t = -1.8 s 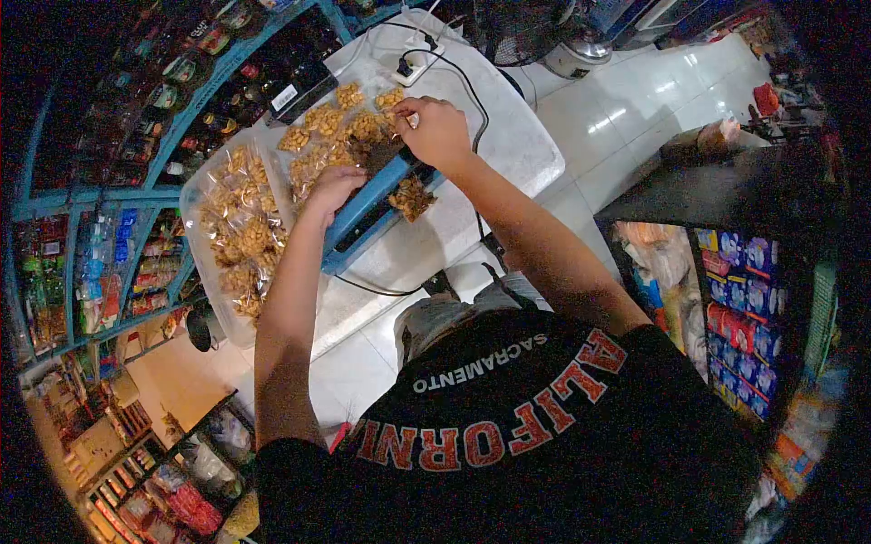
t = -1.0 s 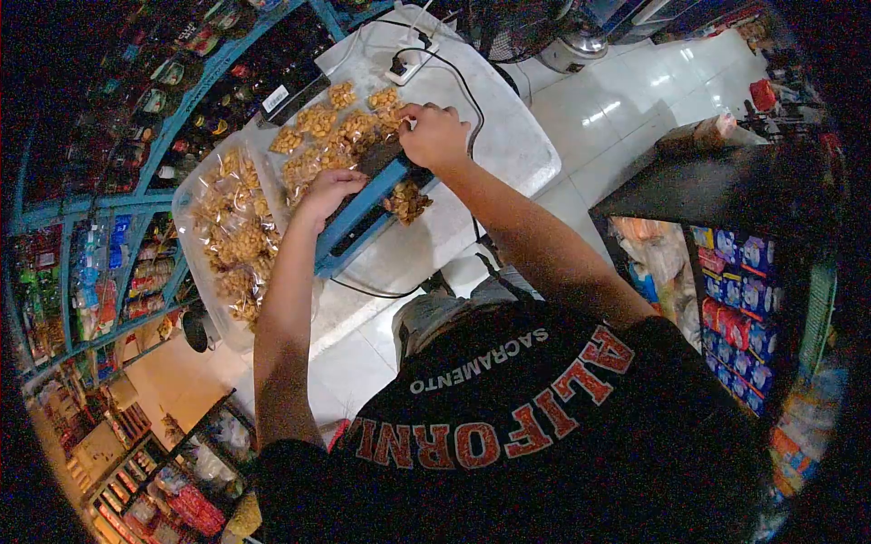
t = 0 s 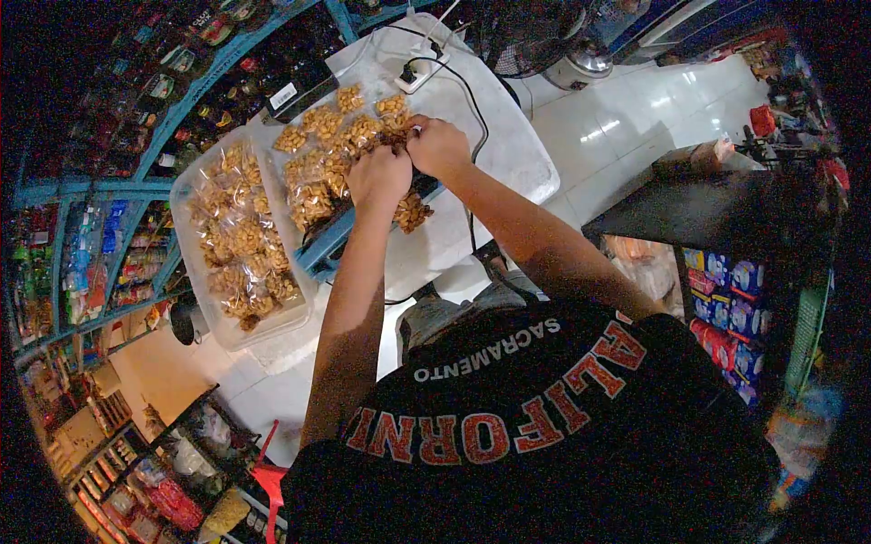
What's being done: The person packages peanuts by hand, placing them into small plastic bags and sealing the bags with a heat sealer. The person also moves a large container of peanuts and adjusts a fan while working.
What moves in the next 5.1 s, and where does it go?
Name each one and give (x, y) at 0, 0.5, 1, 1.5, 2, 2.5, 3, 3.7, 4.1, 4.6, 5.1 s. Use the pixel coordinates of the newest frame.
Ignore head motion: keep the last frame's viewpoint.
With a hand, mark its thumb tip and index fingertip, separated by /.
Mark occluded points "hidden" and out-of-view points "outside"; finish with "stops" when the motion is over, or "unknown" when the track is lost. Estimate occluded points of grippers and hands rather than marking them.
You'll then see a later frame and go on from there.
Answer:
blue heat sealer: (354, 220) (357, 215) (404, 187) (366, 211) (358, 217) stops
left hand: (397, 151)/(387, 157) (413, 142)/(386, 149) (394, 154)/(375, 161) stops

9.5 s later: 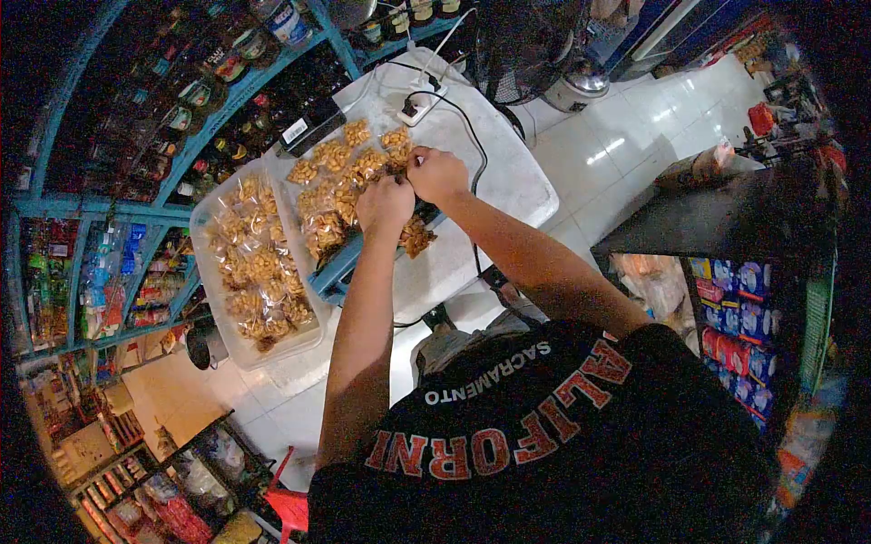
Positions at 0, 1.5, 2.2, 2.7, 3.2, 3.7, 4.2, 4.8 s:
blue heat sealer: (362, 248) (386, 243) (385, 230) stops
small clear bag of peanuts: (416, 238) (410, 234) (411, 230) (409, 229) (480, 207) (521, 223) (502, 224) (317, 163)
left hand: (401, 179)/(391, 187) (420, 198)/(399, 174) (371, 203)/(369, 195) (367, 219)/(375, 209) (351, 172)/(346, 162) (476, 233)/(467, 219) (480, 249)/(470, 230) (303, 168)/(298, 163)
right hand: (415, 159)/(416, 157) (417, 240)/(412, 243) (417, 245)/(417, 246) (417, 244)/(416, 244) (484, 225)/(479, 223) (549, 279)/(532, 248) (522, 279)/(508, 247) (501, 239)/(502, 199)

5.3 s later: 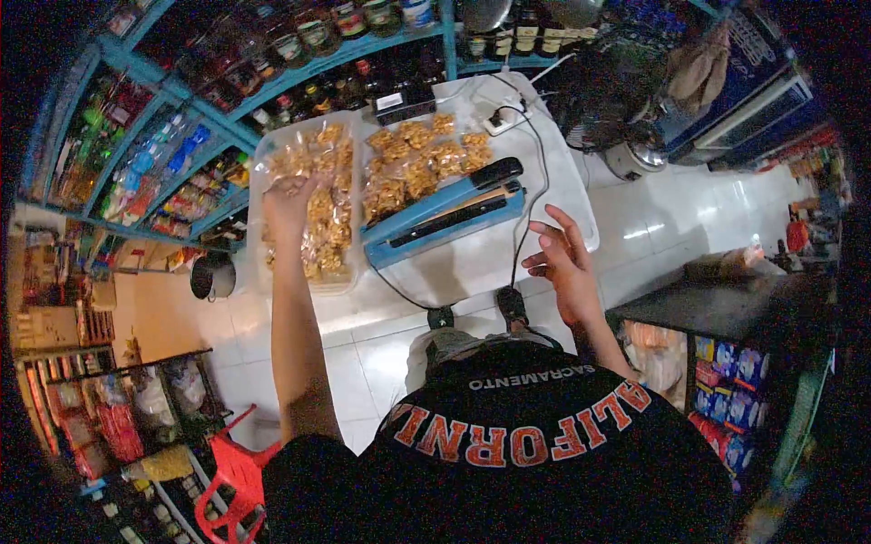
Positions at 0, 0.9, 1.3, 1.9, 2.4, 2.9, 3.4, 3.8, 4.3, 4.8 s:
small clear bag of peanuts: hidden (300, 198) (293, 189) (510, 267) (516, 261) (532, 250) (508, 263) (505, 269) (491, 284) (491, 277)
left hand: (311, 178)/(303, 180) (310, 194)/(302, 193) (298, 188)/(291, 186) (495, 260)/(488, 247) (499, 251)/(495, 241) (476, 244)/(467, 237) (499, 244)/(493, 235) (499, 259)/(493, 248) (480, 276)/(478, 269) (487, 272)/(484, 263)
right hand: (545, 236)/(548, 210) (526, 260)/(531, 234) (500, 263)/(506, 225) (518, 249)/(506, 240) (528, 241)/(511, 233) (549, 218)/(525, 215) (528, 233)/(512, 225) (512, 254)/(503, 243) (506, 268)/(504, 264) (503, 269)/(499, 264)

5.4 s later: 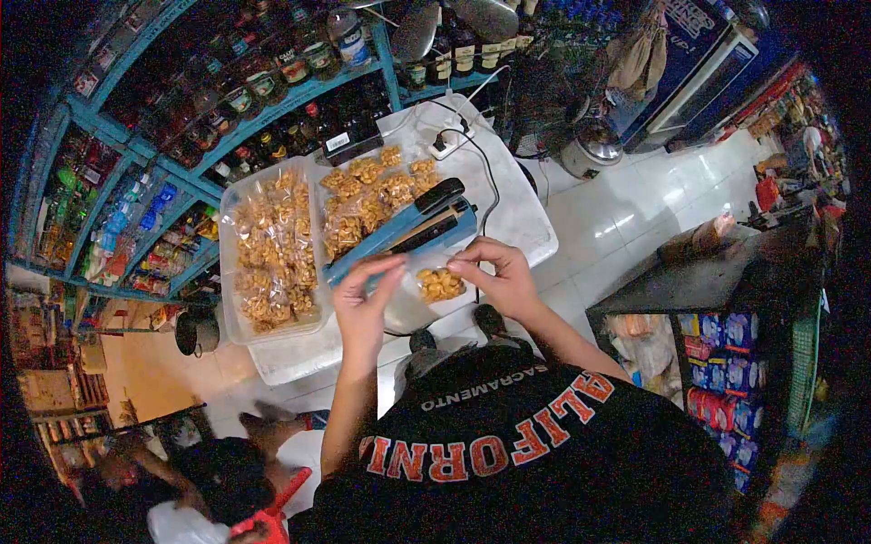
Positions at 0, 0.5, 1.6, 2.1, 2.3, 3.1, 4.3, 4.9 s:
small clear bag of peanuts: (438, 280) (442, 278) (448, 281) (443, 285) (445, 286) (440, 284) (425, 268) (554, 145)
left hand: (403, 273)/(399, 263) (398, 261)/(388, 237) (424, 281)/(415, 272) (422, 279)/(417, 268) (428, 282)/(425, 272) (410, 275)/(403, 258) (415, 273)/(412, 267) (547, 148)/(543, 144)
right hand: (452, 270)/(452, 266) (459, 263)/(457, 262) (456, 264)/(453, 259) (454, 260)/(450, 259) (452, 266)/(449, 263) (450, 261)/(443, 258) (458, 246)/(450, 246) (612, 54)/(604, 56)

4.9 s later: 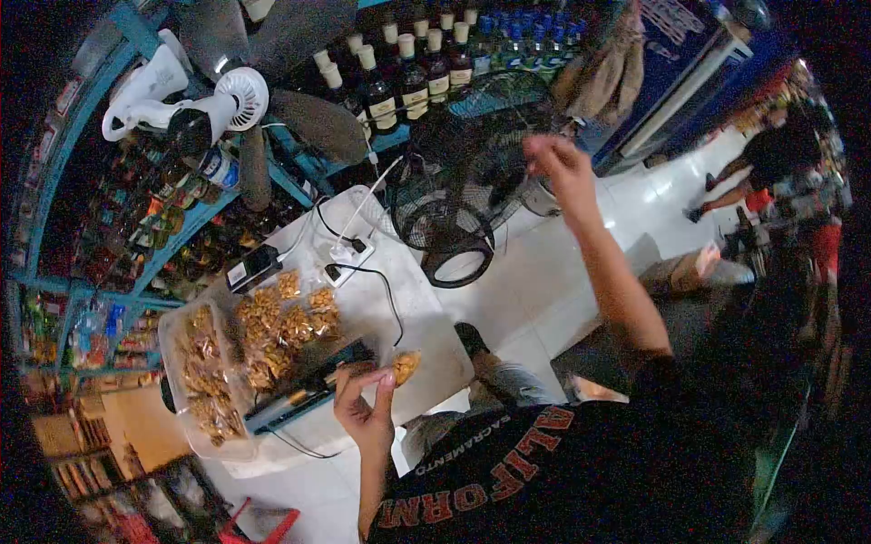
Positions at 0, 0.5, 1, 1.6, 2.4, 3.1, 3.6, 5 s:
small clear bag of peanuts: (404, 366) (367, 341) (351, 355) (341, 359) (339, 375) (333, 454) (332, 469) (331, 408)
black wire-cage stand fan: (476, 163) (466, 177) (485, 172) (534, 157) stops
left hand: (392, 374)/(385, 372) (356, 357)/(354, 360) (341, 369)/(340, 370) (332, 369)/(329, 371) (332, 393)/(324, 393) (320, 458)/(316, 456) (321, 465)/(317, 461) (293, 384)/(300, 375)
right hand: (537, 144)/(527, 144) (445, 105)/(456, 102) (462, 129)/(474, 133) (501, 114)/(506, 117) (573, 134)/(559, 121) (344, 454)/(337, 443) (336, 460)/(336, 455) (331, 392)/(334, 387)

